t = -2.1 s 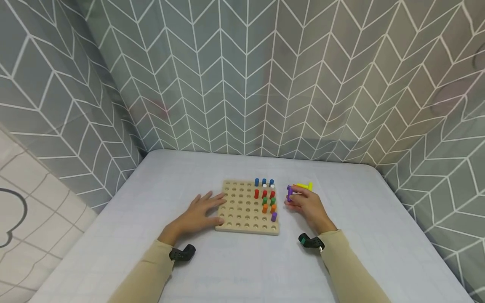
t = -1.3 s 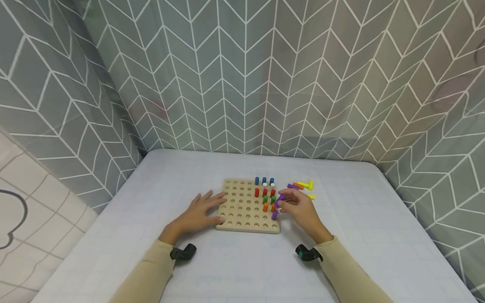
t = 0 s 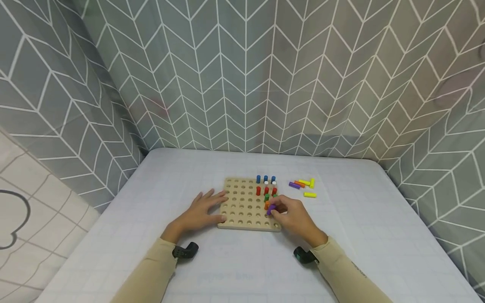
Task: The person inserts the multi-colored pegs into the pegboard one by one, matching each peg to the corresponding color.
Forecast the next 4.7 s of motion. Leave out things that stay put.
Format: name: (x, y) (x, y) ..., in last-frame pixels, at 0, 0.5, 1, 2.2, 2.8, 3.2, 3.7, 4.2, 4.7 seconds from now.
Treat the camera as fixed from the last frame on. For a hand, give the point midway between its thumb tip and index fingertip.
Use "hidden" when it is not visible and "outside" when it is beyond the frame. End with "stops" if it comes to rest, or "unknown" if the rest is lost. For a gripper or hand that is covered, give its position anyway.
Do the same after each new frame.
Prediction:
right hand: (269, 211) (266, 215) (266, 216) (265, 214) (270, 207) (287, 195) (314, 186) (315, 187) (310, 193)

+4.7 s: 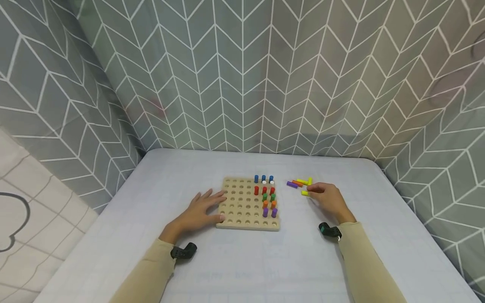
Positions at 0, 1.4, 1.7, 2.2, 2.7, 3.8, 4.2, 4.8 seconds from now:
yellow peg: (306, 193) (301, 194) (301, 194) (297, 195) (296, 197) (283, 212) (279, 217) (276, 220)
right hand: (308, 192) (302, 191) (301, 190) (297, 193) (297, 194) (282, 212) (278, 217) (274, 220)

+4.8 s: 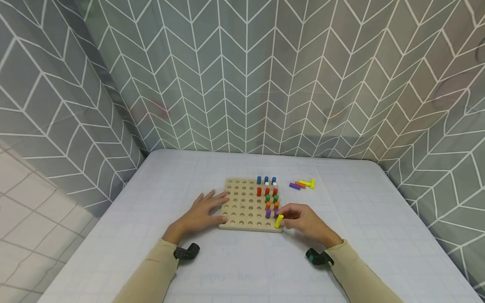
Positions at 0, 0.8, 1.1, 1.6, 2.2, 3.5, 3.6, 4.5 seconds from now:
right hand: (277, 221) (277, 222) (284, 213) (298, 197) (313, 184) stops

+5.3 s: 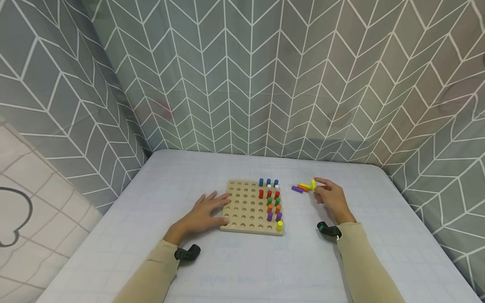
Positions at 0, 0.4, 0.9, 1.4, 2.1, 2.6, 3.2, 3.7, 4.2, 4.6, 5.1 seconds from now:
yellow peg: (313, 185) (311, 185) (305, 189) (301, 194) (293, 201) (287, 207) (283, 213) (280, 215) (276, 218) (273, 221) (272, 223)
right hand: (316, 184) (313, 184) (307, 188) (302, 194) (295, 200) (287, 207) (282, 212) (279, 215) (275, 218) (272, 224) (270, 226)

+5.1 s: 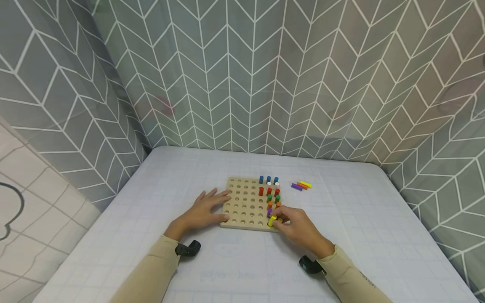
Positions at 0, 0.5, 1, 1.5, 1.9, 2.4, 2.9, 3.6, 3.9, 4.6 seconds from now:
right hand: (270, 223) (269, 224) (270, 224) (273, 217) (282, 210) (293, 199) (304, 188) (303, 185) (301, 187) (299, 190)

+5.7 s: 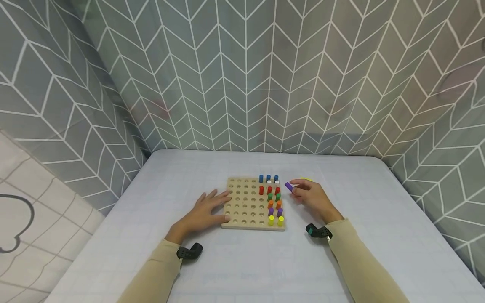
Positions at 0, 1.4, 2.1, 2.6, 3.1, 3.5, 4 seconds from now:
purple peg: (290, 188) (276, 195) (269, 199) (266, 202) (263, 205) (262, 210) (262, 210)
right hand: (292, 188) (274, 193) (268, 198) (265, 201) (262, 206) (260, 210) (260, 212)

